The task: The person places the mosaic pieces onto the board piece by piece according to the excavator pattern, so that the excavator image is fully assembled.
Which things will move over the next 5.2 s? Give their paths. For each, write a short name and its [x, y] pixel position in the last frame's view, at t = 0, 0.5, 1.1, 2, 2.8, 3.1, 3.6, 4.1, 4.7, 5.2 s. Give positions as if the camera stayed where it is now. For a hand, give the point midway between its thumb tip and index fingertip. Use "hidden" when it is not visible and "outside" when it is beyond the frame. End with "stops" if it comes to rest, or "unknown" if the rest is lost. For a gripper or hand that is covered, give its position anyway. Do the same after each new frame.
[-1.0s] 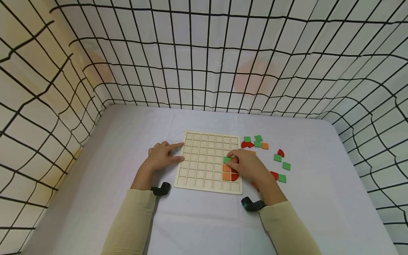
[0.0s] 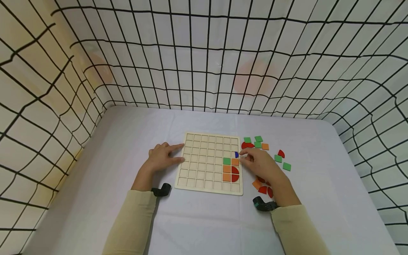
green square tile: [278, 159] [278, 159] [277, 159] [270, 156] [243, 153] [234, 153] [227, 153] stops
right hand: [242, 158] [275, 157] [281, 162] [273, 159] [247, 156] [237, 154] [231, 154] [235, 151] [255, 145] [252, 147]

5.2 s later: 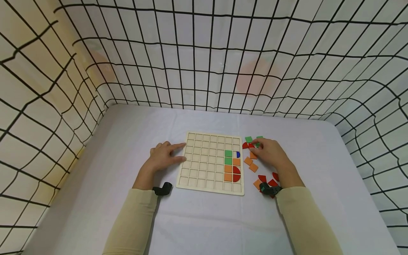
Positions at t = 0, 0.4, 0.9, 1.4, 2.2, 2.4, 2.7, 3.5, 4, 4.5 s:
red quarter-circle tile: [251, 145] [251, 145] [245, 146] [234, 147] [229, 146] stops
right hand: [254, 147] [254, 147] [247, 149] [235, 149] [231, 147] [231, 147] [232, 146] [253, 145] [257, 156] [256, 153]

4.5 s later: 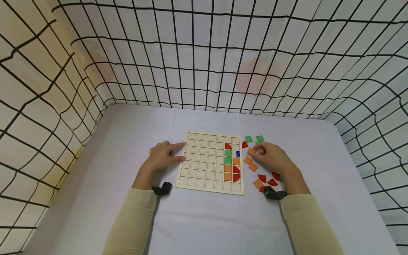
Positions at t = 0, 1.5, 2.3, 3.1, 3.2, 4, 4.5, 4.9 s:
orange square tile: [251, 152] [221, 145] stops
red quarter-circle tile: [245, 145] [245, 145] [245, 145] [245, 145] [245, 145] [246, 145] [231, 147] [220, 152]
right hand: [255, 153] [224, 146] [224, 144] [248, 144] [248, 145] [249, 147] [234, 149] [223, 152]

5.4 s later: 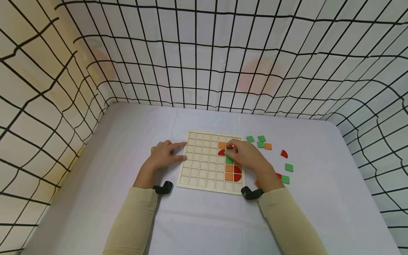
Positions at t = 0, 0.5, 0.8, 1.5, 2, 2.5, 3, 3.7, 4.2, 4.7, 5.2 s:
orange square tile: [249, 161] [249, 161] [249, 161] [249, 159] [248, 155] [231, 159] [222, 160] stops
right hand: [229, 151] [247, 154] [251, 159] [253, 161] [252, 158] [236, 160] [227, 162] [225, 161] [238, 155] [258, 165] [258, 166]

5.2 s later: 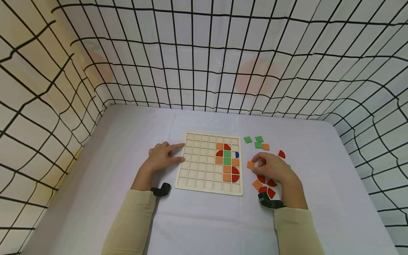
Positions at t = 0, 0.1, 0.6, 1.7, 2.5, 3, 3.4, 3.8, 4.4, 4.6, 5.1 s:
orange square tile: [251, 165] [251, 165] [249, 162] [220, 168] stops
green square tile: [287, 168] [287, 168] [287, 168] [287, 168] [287, 168] [287, 168] [287, 168] [287, 168] [285, 165] [284, 164] [275, 159]
right hand: [255, 167] [255, 166] [254, 164] [225, 170] [229, 166] [252, 160] [277, 160] [291, 167] [289, 167] [289, 167] [279, 162]

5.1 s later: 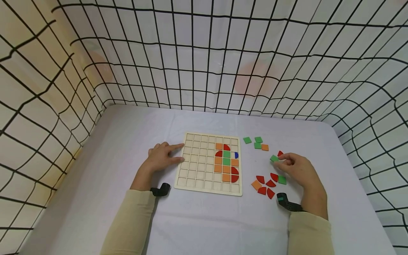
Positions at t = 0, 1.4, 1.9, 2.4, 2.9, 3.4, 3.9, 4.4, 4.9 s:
green square tile: [274, 159] [225, 170] [218, 176] stops
red quarter-circle tile: [280, 153] [280, 153] [280, 153] [280, 153] [280, 153] [281, 154] [264, 156] [248, 162] [247, 161]
right hand: [278, 162] [230, 173] [223, 179] [225, 176] [258, 159] [284, 155] [266, 157] [251, 162] [251, 162]

